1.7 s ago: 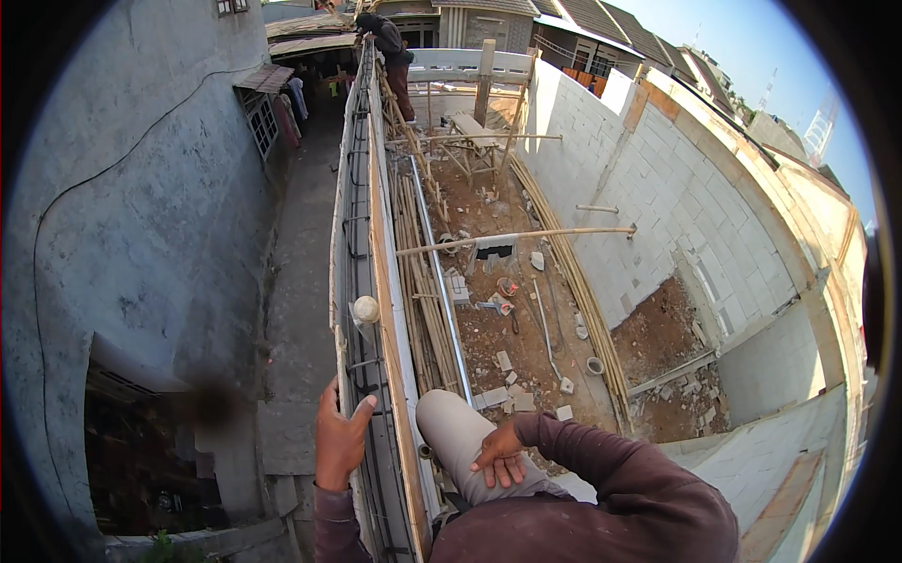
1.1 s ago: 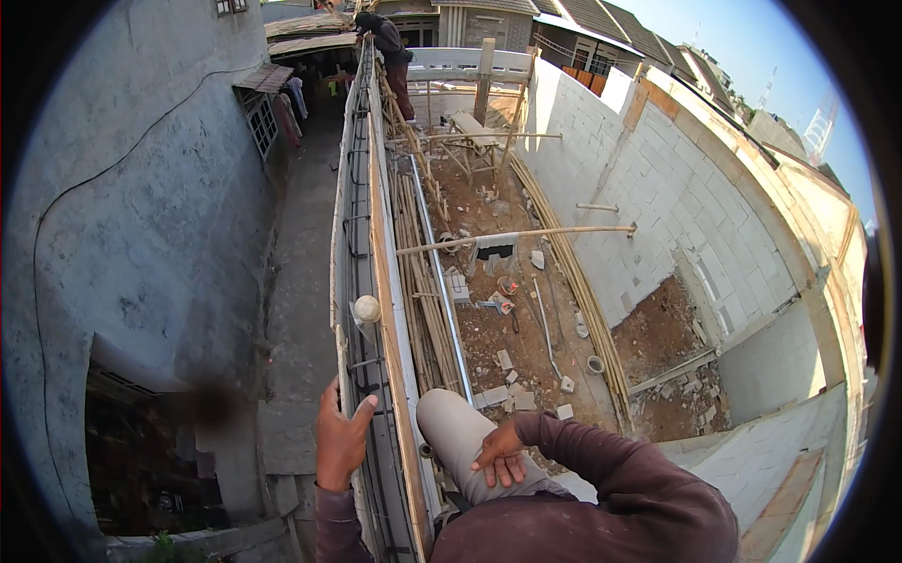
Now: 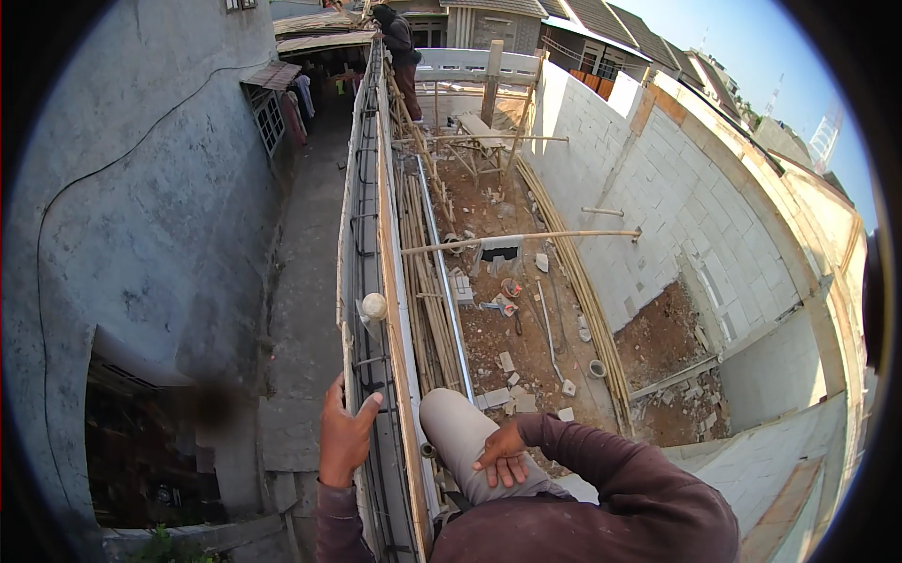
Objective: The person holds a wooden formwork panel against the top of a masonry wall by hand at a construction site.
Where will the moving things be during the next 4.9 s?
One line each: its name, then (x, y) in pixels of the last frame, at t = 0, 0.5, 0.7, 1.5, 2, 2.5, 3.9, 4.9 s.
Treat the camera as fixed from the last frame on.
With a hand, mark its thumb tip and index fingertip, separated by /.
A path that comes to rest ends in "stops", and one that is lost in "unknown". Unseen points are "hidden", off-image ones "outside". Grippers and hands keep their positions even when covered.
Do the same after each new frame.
right hand: (472, 464)/(492, 481) (474, 463)/(494, 481) (475, 462)/(495, 480) (473, 462)/(493, 480) (470, 463)/(490, 481) (469, 463)/(489, 481) (456, 468)/(480, 485) (429, 460)/(464, 481)

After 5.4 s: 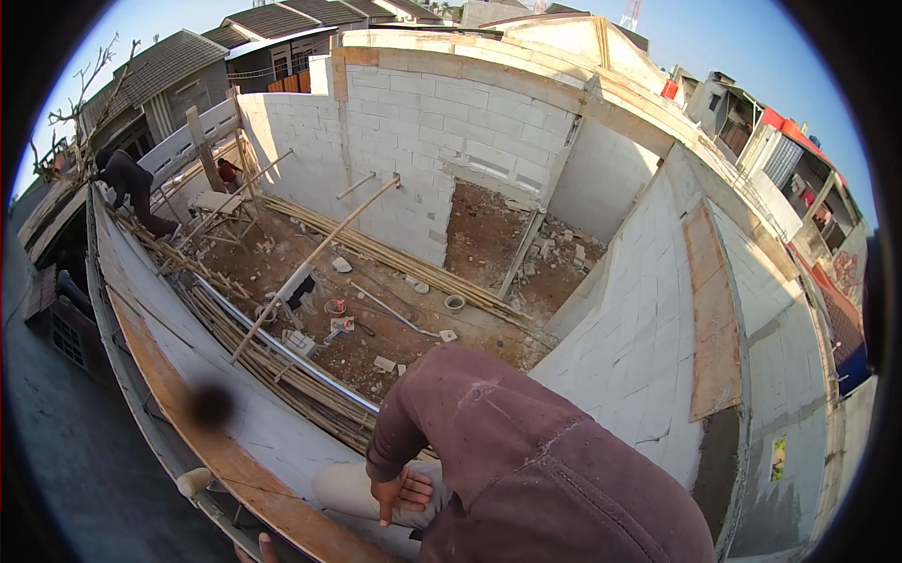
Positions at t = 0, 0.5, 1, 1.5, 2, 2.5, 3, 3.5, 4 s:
right hand: (369, 522)/(417, 510) (372, 522)/(424, 505) (375, 509)/(432, 493) (374, 506)/(430, 491) (369, 497)/(430, 489) stops

